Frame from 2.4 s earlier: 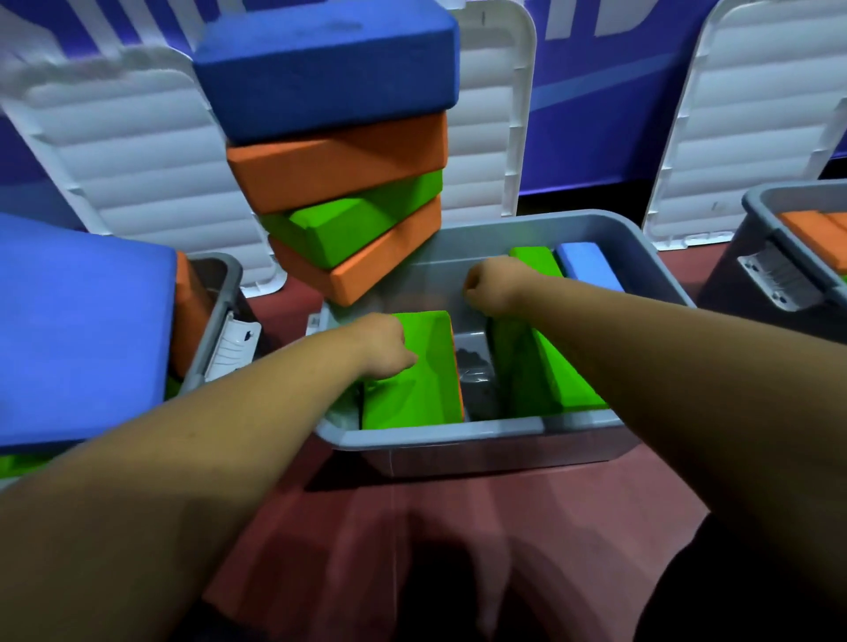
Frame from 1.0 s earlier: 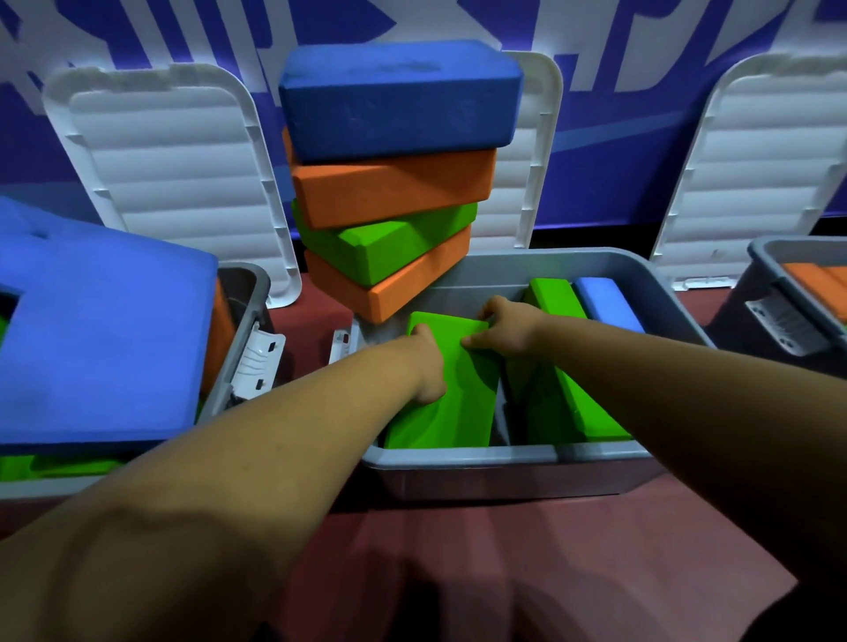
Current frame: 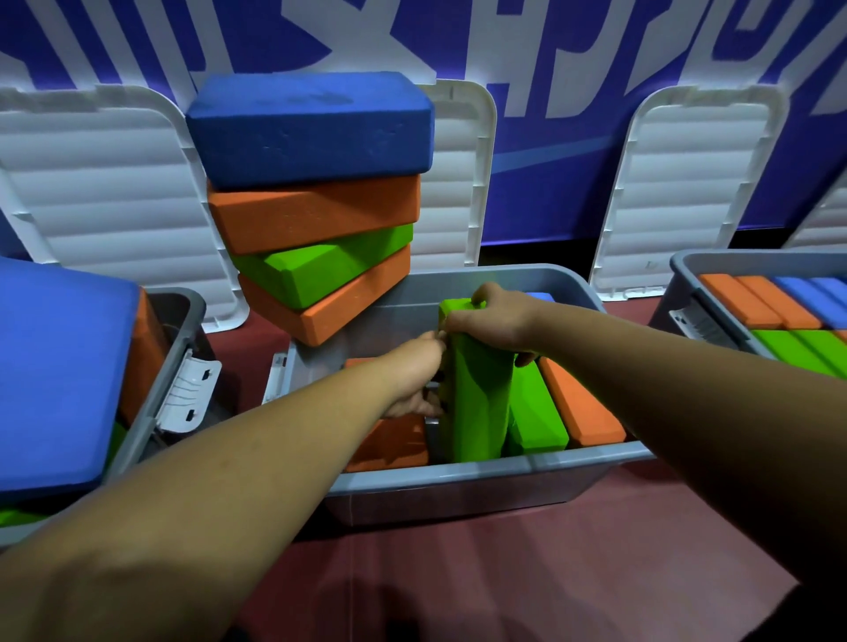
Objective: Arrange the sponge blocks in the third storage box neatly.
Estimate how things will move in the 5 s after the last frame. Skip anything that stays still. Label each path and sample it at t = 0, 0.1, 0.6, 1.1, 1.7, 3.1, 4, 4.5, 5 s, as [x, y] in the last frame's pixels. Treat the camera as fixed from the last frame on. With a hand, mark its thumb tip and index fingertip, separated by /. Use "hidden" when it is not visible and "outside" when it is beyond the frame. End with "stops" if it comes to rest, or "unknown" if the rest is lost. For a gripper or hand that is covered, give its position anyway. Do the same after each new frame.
green sponge block: [476, 384] [473, 387] [474, 404] [473, 416] [475, 422] [470, 417] stops
orange sponge block: [384, 430] [384, 430] [384, 430] [384, 430] [384, 430] [331, 408] [370, 383] [467, 311] [503, 277]
left hand: [450, 332]/[466, 349] [448, 329]/[471, 355] [464, 391]/[468, 404] [478, 415]/[467, 427] [467, 423]/[452, 435] [336, 407]/[344, 404] [378, 378]/[359, 390] [448, 354]/[424, 322] [452, 332]/[449, 277]
right hand: [445, 320]/[477, 302] [446, 326]/[480, 313] [476, 359]/[470, 341] [463, 369]/[482, 370] [438, 365]/[457, 363] [387, 383]/[386, 395] [382, 336]/[417, 357] [456, 278]/[493, 293] [501, 255]/[559, 244]

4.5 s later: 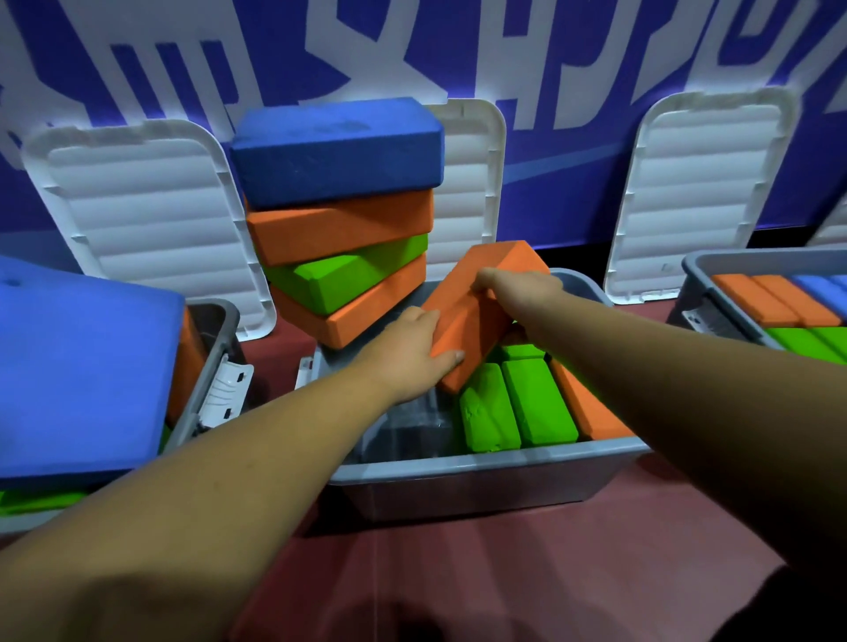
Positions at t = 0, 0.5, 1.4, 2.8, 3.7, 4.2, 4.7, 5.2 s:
orange sponge block: [476, 311] [505, 281] [487, 281] [467, 328] stops
blue sponge block: [339, 151] [339, 151] [339, 151] [339, 151] [339, 151] [338, 142] [473, 172] [518, 313]
left hand: [461, 354]/[439, 325] [465, 334]/[462, 282] [467, 358]/[459, 320] [484, 378]/[451, 362] [365, 256]/[356, 288] [290, 208]/[258, 176] [404, 172]/[383, 209] [462, 282]/[431, 356]
right hand: [467, 283]/[504, 296] [509, 260]/[565, 249] [486, 270]/[516, 254] [469, 345]/[485, 324] [437, 200]/[457, 186] [413, 152]/[427, 123] [585, 150]/[573, 168] [581, 255]/[575, 270]

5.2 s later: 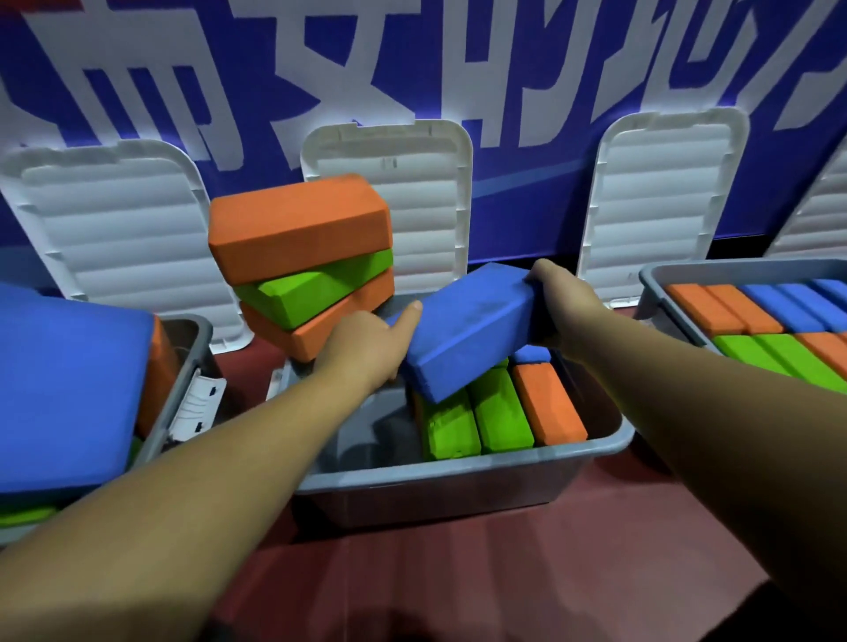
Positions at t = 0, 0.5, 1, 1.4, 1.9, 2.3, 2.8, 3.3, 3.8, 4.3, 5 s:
blue sponge block: [470, 328] [430, 375] [399, 387] [405, 395] [407, 423] [399, 422] stops
orange sponge block: [300, 226] [300, 226] [300, 226] [300, 226] [300, 226] [300, 226] [293, 226] [371, 226] [308, 225] [300, 222] [484, 286]
green sponge block: [315, 289] [315, 289] [315, 289] [315, 289] [315, 289] [315, 289] [315, 289] [310, 275] [321, 285] [312, 284] [490, 345]
left hand: [417, 300]/[390, 370] [402, 384]/[365, 426] [371, 315]/[401, 371] [387, 341]/[396, 383] [392, 393]/[376, 432] [354, 380]/[347, 403] [276, 297]/[215, 260] [298, 277]/[283, 236] [275, 289]/[235, 237] [280, 287]/[235, 230] [452, 343]/[421, 309]
right hand: [528, 273]/[526, 285] [436, 329]/[446, 291] [389, 326]/[397, 315] [404, 344]/[403, 336] [423, 397]/[408, 381] [421, 312]/[418, 325] [371, 222]/[379, 216] [447, 211]/[459, 232] [380, 218]/[389, 219] [380, 200]/[390, 206] [546, 275]/[550, 294]

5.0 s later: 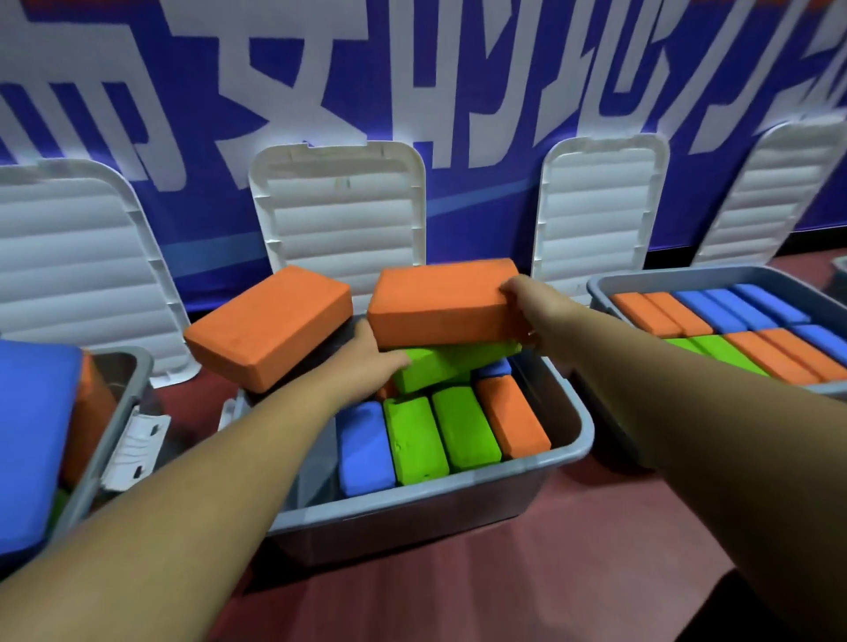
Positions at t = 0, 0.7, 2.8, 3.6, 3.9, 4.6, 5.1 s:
orange sponge block: [443, 303] [475, 307] [456, 316] [446, 310] [377, 287] [311, 329] [306, 373]
green sponge block: [453, 361] [428, 360] stops
orange sponge block: [270, 326] [271, 324] [307, 460] stops
left hand: [414, 362]/[382, 329] [288, 403]/[247, 328] [300, 418]/[301, 406] [385, 309]/[376, 314] [307, 320]/[301, 309] [305, 395]/[295, 381] [310, 425]/[293, 393]
right hand: [502, 290]/[507, 308] [381, 309]/[388, 308] [348, 408]/[358, 429] [493, 287]/[516, 306] [428, 254]/[441, 249] [289, 323]/[329, 298] [321, 385]/[324, 382]

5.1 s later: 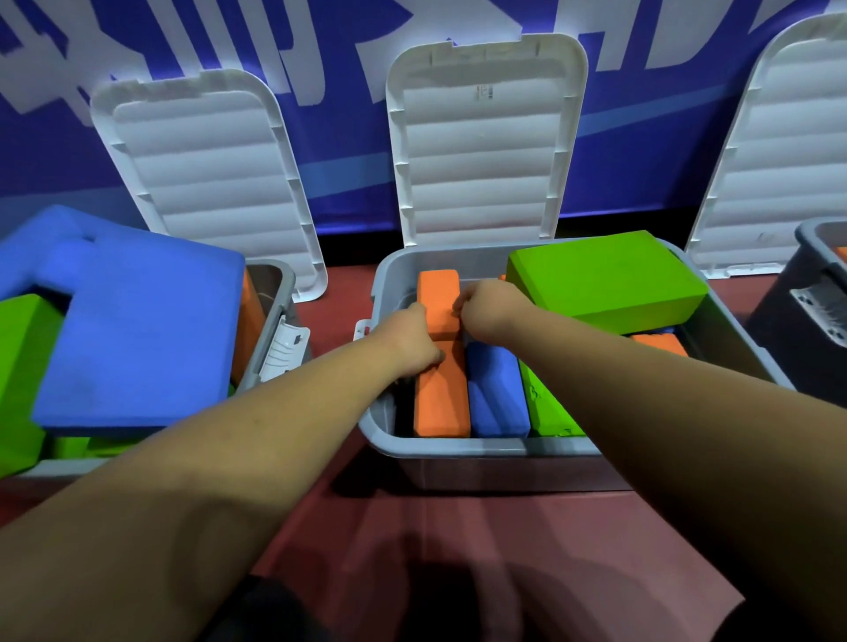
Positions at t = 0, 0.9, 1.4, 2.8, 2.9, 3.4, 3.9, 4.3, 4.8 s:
green sponge block: [605, 282] [623, 287] [605, 288] [470, 293] [477, 296] [482, 296] stops
left hand: [440, 358]/[423, 323] [436, 338]/[436, 325] [553, 303]/[527, 290] [459, 357]/[445, 312] [460, 357]/[448, 304] [473, 368]/[467, 287] [483, 375]/[479, 300] [487, 369]/[466, 304] [503, 362]/[468, 301]
right hand: [458, 318]/[458, 315] [524, 269]/[505, 274] [656, 263]/[668, 284] [494, 326]/[474, 307] [497, 324]/[478, 310] [522, 325]/[492, 296] [527, 327]/[494, 312] [521, 342]/[492, 308] [513, 330]/[492, 295]

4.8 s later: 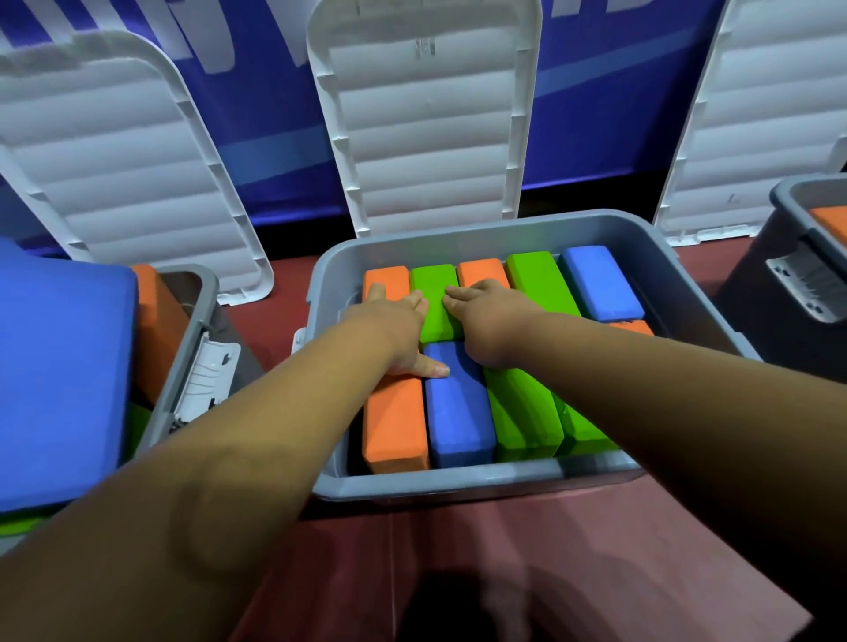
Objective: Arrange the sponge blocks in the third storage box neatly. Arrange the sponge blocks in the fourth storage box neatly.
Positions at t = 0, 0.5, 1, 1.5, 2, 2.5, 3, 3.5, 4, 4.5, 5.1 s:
left hand: [458, 373]/[421, 298] [442, 376]/[422, 317] [403, 345]/[402, 328] [391, 362]/[405, 351] outside outside outside outside outside outside outside
right hand: [470, 332]/[445, 291] [477, 333]/[459, 306] [507, 314]/[505, 323] [449, 350]/[442, 376] [348, 532]/[371, 582] outside outside outside outside outside outside

